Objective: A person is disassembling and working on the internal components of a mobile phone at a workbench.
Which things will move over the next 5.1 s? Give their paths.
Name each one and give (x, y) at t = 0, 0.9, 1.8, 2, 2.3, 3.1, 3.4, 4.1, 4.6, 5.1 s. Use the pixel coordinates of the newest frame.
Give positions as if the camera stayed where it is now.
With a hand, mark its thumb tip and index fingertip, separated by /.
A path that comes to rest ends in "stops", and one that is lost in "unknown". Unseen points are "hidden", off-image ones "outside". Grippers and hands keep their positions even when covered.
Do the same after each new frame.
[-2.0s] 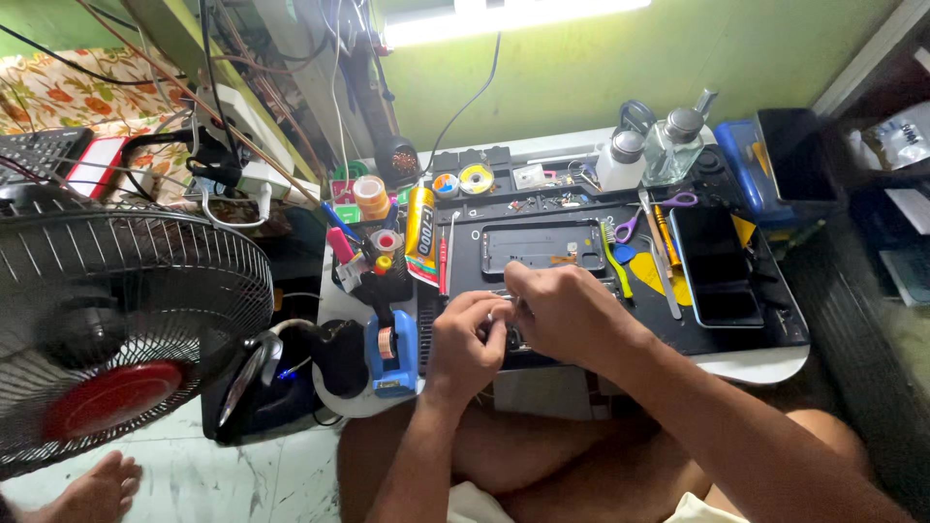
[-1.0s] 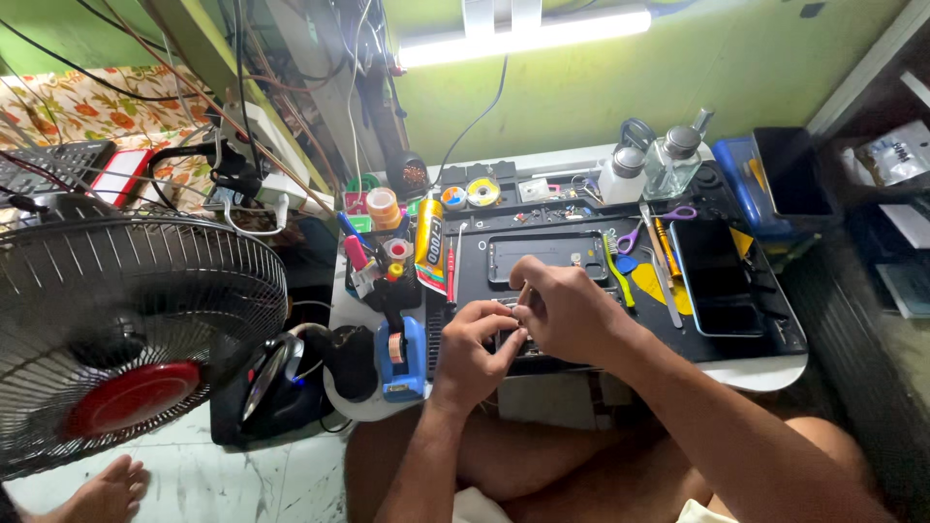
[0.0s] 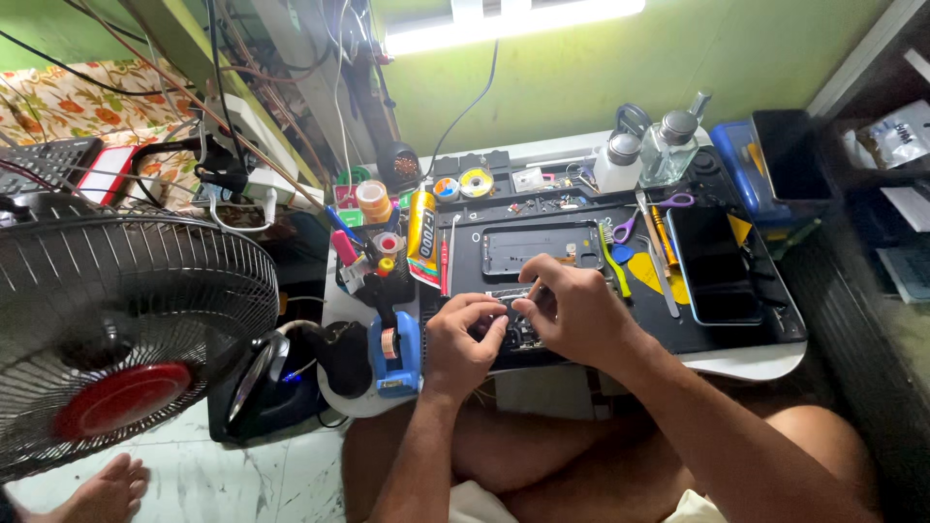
opened phone with exposed battery: (541, 324) (544, 324) (559, 315) (550, 321) (543, 322) (540, 317) (544, 317) stops
small black screwdriver: (535, 291) (530, 282) (594, 259) (551, 301) (523, 314) hidden hidden hidden (511, 311) (574, 275)
left hand: (503, 317)/(504, 308) (497, 320)/(509, 311) (490, 267)/(500, 253) (486, 300)/(492, 281) (489, 314)/(494, 307) (487, 333)/(496, 319) (511, 357)/(496, 333) (514, 348)/(496, 337) (511, 349)/(497, 342) (518, 284)/(511, 282)
right hand: (522, 307)/(521, 283) (522, 301)/(519, 275) (575, 265)/(588, 245) (531, 316)/(535, 296) (508, 327)/(507, 304) (499, 338)/(491, 334) (488, 336)/(489, 329) (491, 322)/(496, 309) (503, 325)/(499, 300) (554, 290)/(566, 268)

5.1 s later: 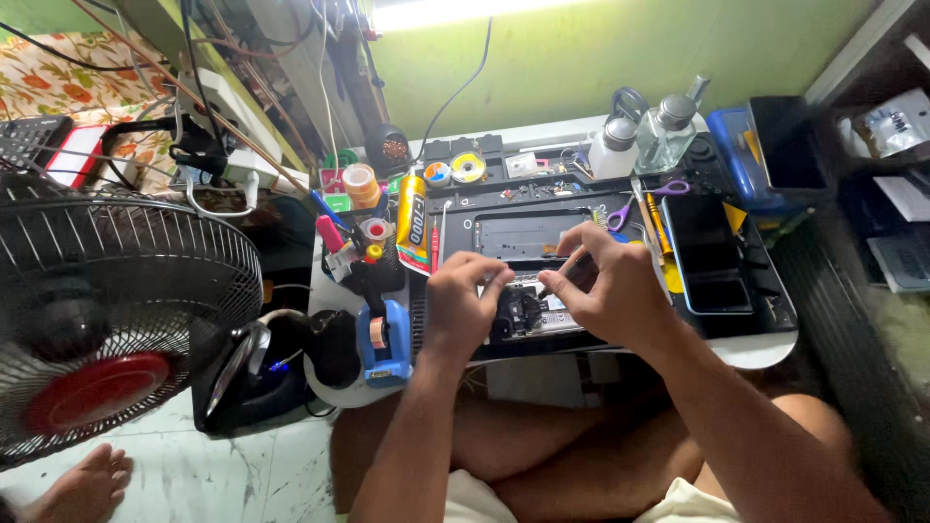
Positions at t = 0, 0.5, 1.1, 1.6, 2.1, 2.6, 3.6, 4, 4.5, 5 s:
small black screwdriver: (571, 263) (543, 293) (526, 305) (523, 308) (525, 303) (525, 300) hidden hidden (523, 306) (546, 293)
left hand: (513, 272)/(506, 270) (491, 288)/(488, 273) (507, 322)/(503, 316) (515, 341)/(512, 319) (518, 347)/(512, 323) (517, 345)/(504, 322) (515, 339)/(507, 328) (518, 338)/(510, 328) (518, 340)/(512, 331) (516, 345)/(507, 313)
right hand: (550, 278)/(563, 256) (524, 307)/(528, 286) (514, 325)/(514, 304) (514, 320)/(513, 307) (516, 317)/(512, 304) (515, 313)/(508, 296) (506, 327)/(510, 321) (518, 312)/(519, 300) (516, 317)/(511, 296) (534, 305)/(540, 281)

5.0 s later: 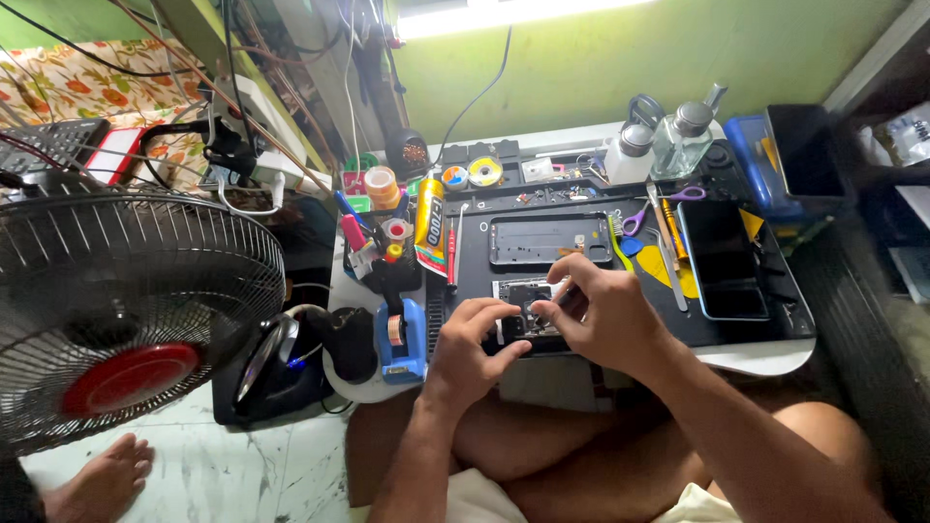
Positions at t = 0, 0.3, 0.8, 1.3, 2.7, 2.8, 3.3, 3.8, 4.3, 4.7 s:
small black screwdriver: (558, 293) (554, 296) (551, 299) (559, 292) (552, 294) (554, 292) (645, 206) (634, 201) (588, 173) (625, 221)
black plastic motherboard cover: (519, 309) (519, 309) (519, 309) (519, 309) (518, 308) (518, 307) (607, 222) (597, 222) (560, 218) (560, 218)
left hand: (528, 344)/(520, 313) (528, 345)/(515, 313) (529, 342)/(517, 320) (530, 328)/(525, 325) (537, 342)/(519, 265) (537, 344)/(520, 266) (539, 348)/(522, 273) stops
right hand: (546, 305)/(553, 282) (536, 312)/(543, 287) (533, 314)/(537, 288) (541, 301)/(551, 278) (538, 300)/(545, 312) (541, 301)/(545, 311) (625, 212)/(621, 230) (615, 221)/(618, 225) (581, 181)/(578, 164) (623, 231)/(631, 221)

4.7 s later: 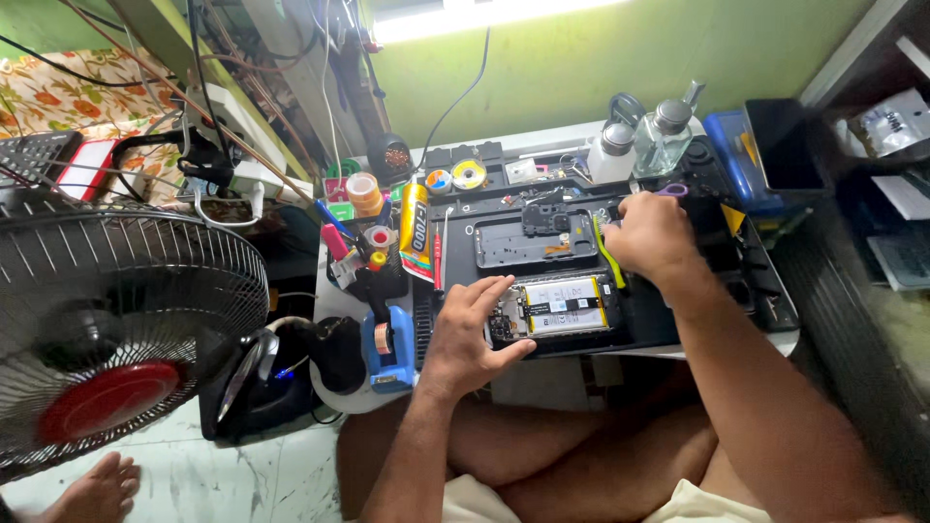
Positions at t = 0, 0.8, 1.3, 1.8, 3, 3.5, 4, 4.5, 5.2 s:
opened phone with exposed battery: (554, 309) (549, 305) (555, 245) (537, 286) (547, 317) stops
left hand: (532, 346)/(513, 274) (533, 331)/(499, 263) (484, 268)/(489, 230) (529, 249)/(537, 254) (544, 267)/(554, 286) (524, 260)/(544, 279) (547, 260)/(560, 282) (549, 261)/(561, 287) (545, 269)/(559, 278)
right hand: (609, 228)/(617, 217) (565, 344)/(552, 279) (545, 281)/(574, 227) (533, 299)/(554, 258) (544, 285)/(548, 279) (554, 279)/(554, 265) (547, 286)/(543, 276) (544, 288)/(542, 276) (548, 290)/(551, 276)

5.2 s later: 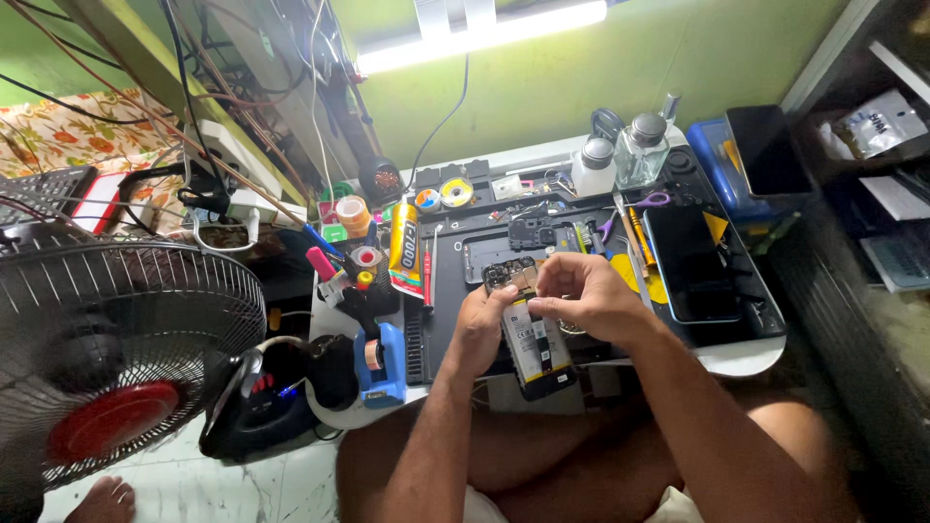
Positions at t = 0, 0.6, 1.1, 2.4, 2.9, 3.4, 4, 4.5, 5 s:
left hand: (523, 284)/(538, 292) (543, 324)/(505, 250) (545, 343)/(484, 237) (554, 351)/(499, 242) (548, 341)/(495, 237) (548, 341)/(495, 238) (555, 353)/(502, 243) (541, 340)/(488, 239) (545, 340)/(491, 239)
right hand: (529, 304)/(532, 290) (549, 265)/(528, 278) (538, 294)/(538, 258) (559, 276)/(549, 260) (552, 285)/(551, 266) stops

